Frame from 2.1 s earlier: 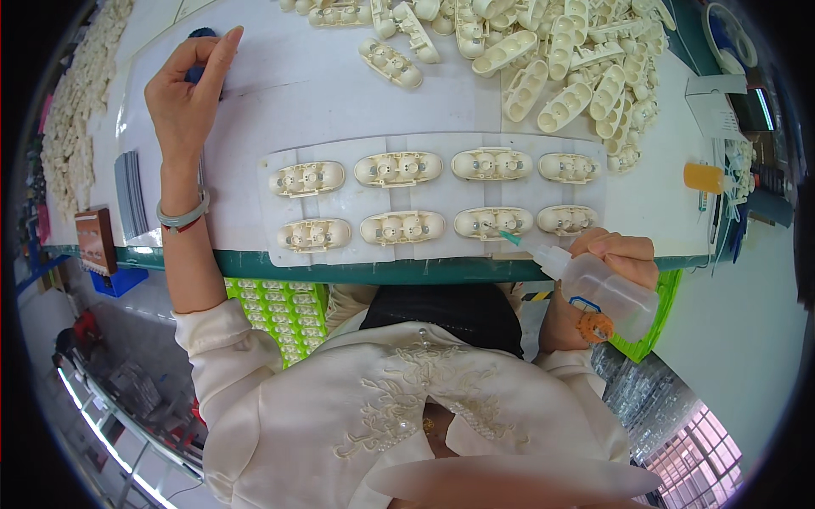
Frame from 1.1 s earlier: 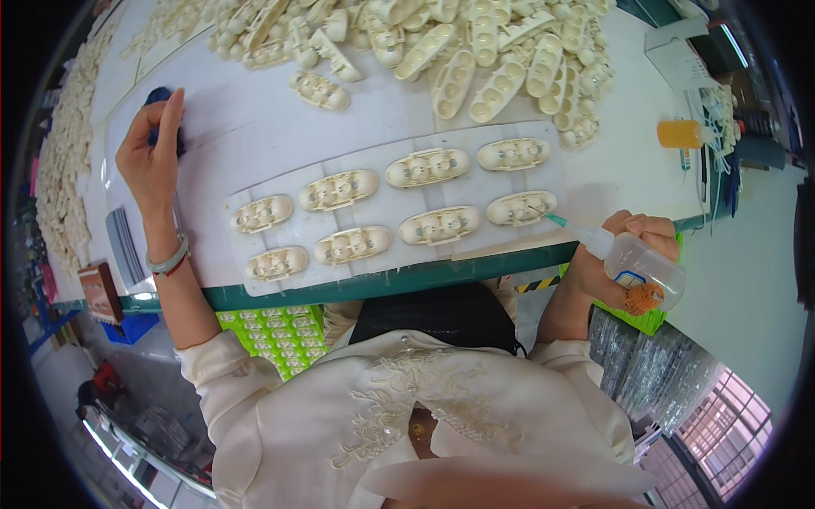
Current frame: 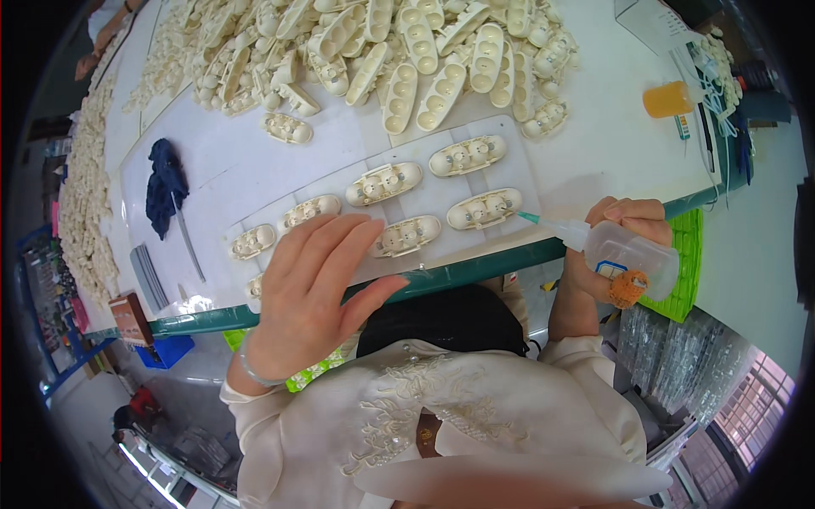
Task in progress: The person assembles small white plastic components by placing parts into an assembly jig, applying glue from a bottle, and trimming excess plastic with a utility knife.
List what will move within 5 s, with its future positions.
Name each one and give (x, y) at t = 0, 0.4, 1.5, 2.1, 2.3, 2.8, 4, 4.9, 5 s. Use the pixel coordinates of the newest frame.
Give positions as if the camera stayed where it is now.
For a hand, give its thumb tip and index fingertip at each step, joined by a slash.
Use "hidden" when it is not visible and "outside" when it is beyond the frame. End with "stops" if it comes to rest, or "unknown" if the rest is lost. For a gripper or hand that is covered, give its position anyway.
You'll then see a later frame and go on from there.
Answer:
clear glue bottle with green nozzle: (627, 257) (627, 252) (663, 72) (627, 55) stops
thin silver rod of stacked magnets: (187, 238) (187, 238) (187, 238) (187, 238) (179, 215) (369, 360) (431, 88) (462, 100) (466, 102)
left hand: (384, 282)/(371, 223) (396, 260)/(401, 211) (354, 262)/(333, 223) (180, 238)/(169, 238) (198, 210)/(176, 200) (323, 380)/(332, 365) (467, 118)/(465, 113) (475, 115)/(467, 109) (480, 114)/(474, 106)
right hand: (607, 273)/(623, 216) (577, 238)/(607, 213) (622, 69)/(658, 45) (620, 82)/(656, 64) (596, 156)/(624, 94) (414, 351)/(375, 328) (501, 155)/(488, 133) stops

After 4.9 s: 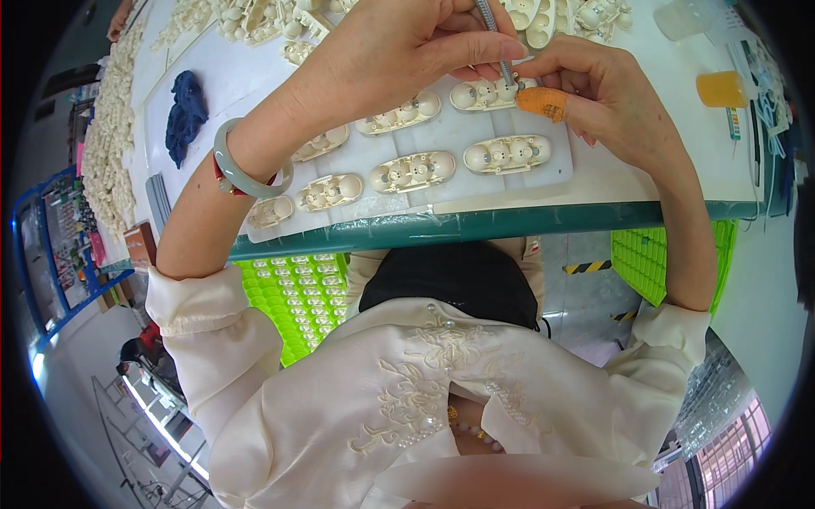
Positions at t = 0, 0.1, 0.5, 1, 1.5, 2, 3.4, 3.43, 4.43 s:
thin silver rod of stacked magnets: (490, 25) (493, 26) (502, 22) (481, 23) (416, 17) (487, 32) (458, 41) (457, 42) (340, 45)
left hand: (508, 49)/(500, 45) (513, 47)/(508, 42) (522, 68)/(513, 48) (504, 69)/(503, 50) (478, 55)/(475, 36) (512, 70)/(503, 53) (480, 91)/(473, 71) (479, 90)/(473, 72) (403, 97)/(393, 82)
right hand: (541, 104)/(526, 84) (542, 103)/(526, 85) (549, 99)/(526, 82) (535, 77)/(530, 84) (529, 78)/(523, 82) (544, 77)/(518, 73) (512, 72)/(496, 79) (511, 70)/(495, 79) (508, 76)/(507, 77)

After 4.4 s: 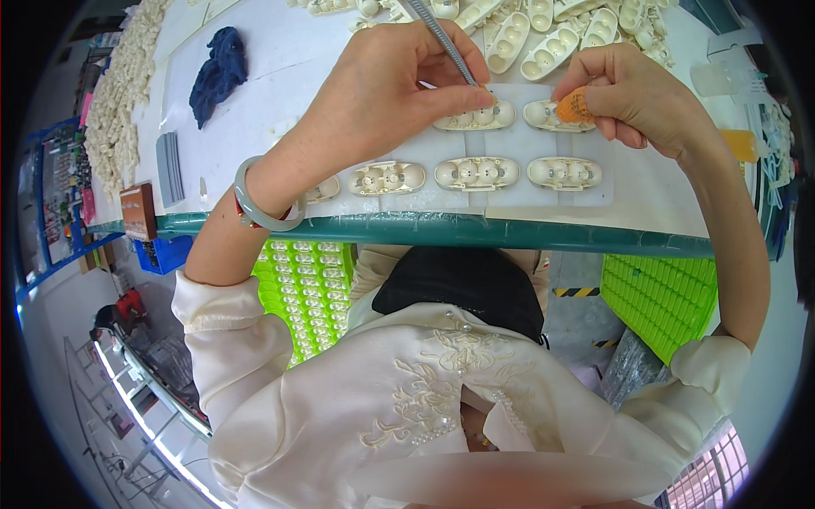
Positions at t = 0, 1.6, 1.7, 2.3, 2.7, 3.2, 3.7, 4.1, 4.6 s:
thin silver rod of stacked magnets: (441, 34) (429, 50) (429, 50) (412, 57) (426, 51) (442, 56) (429, 57) (344, 57) (364, 61)
left hand: (476, 101)/(468, 84) (481, 110)/(480, 101) (478, 110)/(478, 101) (473, 110)/(474, 96) (447, 73)/(442, 67) (458, 106)/(454, 96) (443, 108)/(449, 97) (368, 77)/(363, 65) (390, 115)/(387, 105)
right hand: (570, 103)/(565, 103) (588, 98)/(567, 93) (581, 93)/(563, 88) (501, 103)/(503, 111) (495, 101)/(510, 105) (499, 93)/(510, 105) (477, 102)/(482, 107) (474, 100)/(481, 109) (505, 96)/(480, 99)

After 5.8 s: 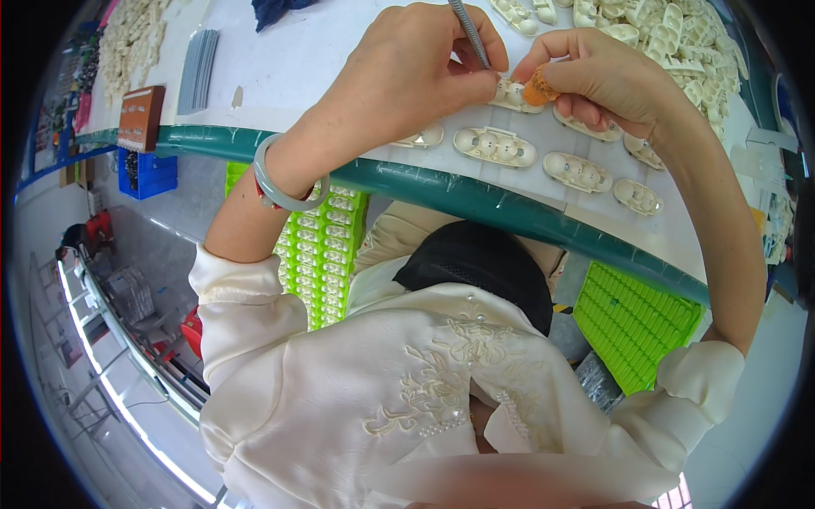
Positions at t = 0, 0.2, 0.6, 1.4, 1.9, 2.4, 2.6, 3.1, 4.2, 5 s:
thin silver rod of stacked magnets: (467, 25) (467, 26) (443, 20) (356, 15) (394, 17) (378, 15) (347, 14) (343, 25) (228, 31) (549, 116)
left hand: (492, 79)/(488, 74) (484, 80)/(484, 73) (474, 85)/(476, 76) (414, 65)/(407, 56) (414, 72)/(413, 64) (417, 70)/(418, 59) (383, 45)/(382, 36) (394, 65)/(386, 52) (296, 31)/(293, 20) (596, 174)/(597, 155)
right hand: (533, 81)/(528, 90) (541, 91)/(523, 86) (508, 77)/(513, 89) (513, 74)/(499, 77) (521, 79)/(504, 78) (445, 68)/(444, 77) (435, 68)/(443, 76) (437, 65)/(442, 71) (406, 59)/(418, 70) (650, 220)/(649, 182)

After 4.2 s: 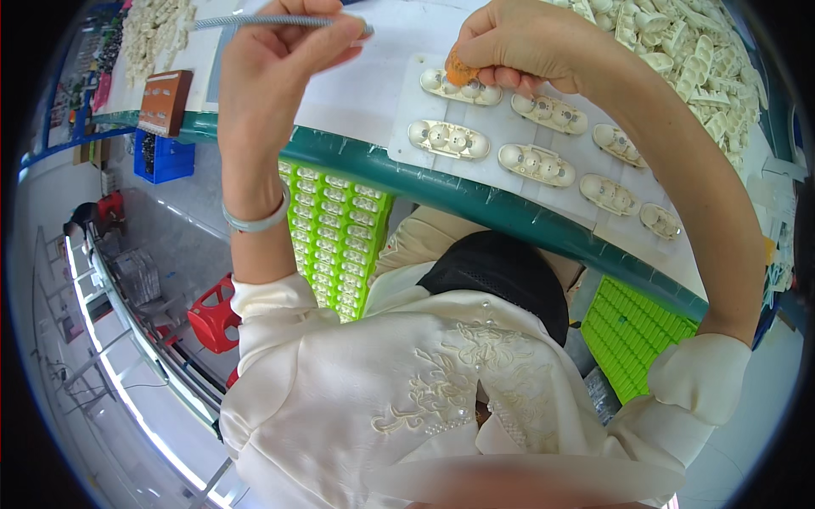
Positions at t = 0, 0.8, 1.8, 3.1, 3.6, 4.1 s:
thin silver rod of stacked magnets: (274, 20) (592, 139) (651, 154) (628, 172) (586, 124) (579, 128)
left hand: (346, 28)/(342, 17) (629, 197)/(631, 179) (655, 208)/(660, 202) (639, 210)/(647, 201) (619, 185)/(616, 169) (603, 188)/(606, 177)
right hand: (454, 68)/(463, 80) (671, 242)/(672, 206) (673, 226)/(657, 214) (664, 213)/(653, 207) (663, 214)/(655, 210) (670, 220)/(653, 202)

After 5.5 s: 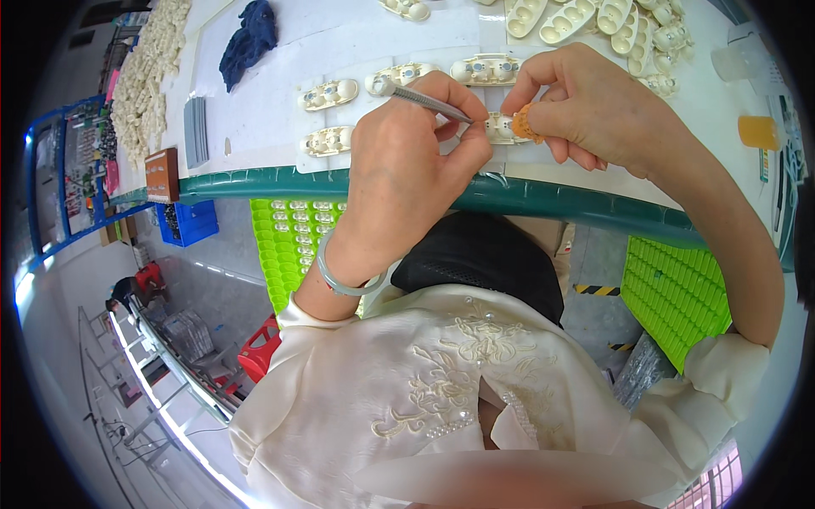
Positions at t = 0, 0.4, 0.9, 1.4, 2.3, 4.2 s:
thin silver rod of stacked magnets: (425, 102) (409, 110) (275, 111) (350, 101) (364, 102) (335, 138)
left hand: (477, 129)/(467, 118) (470, 134)/(466, 123) (367, 101)/(349, 80) (409, 119)/(397, 103) (409, 133)/(403, 122) (390, 136)/(376, 131)
right hand: (530, 123)/(530, 127) (500, 116)/(497, 120) (490, 117)/(497, 125) (503, 114)/(501, 120) (501, 112)/(497, 112) (409, 113)/(410, 118)

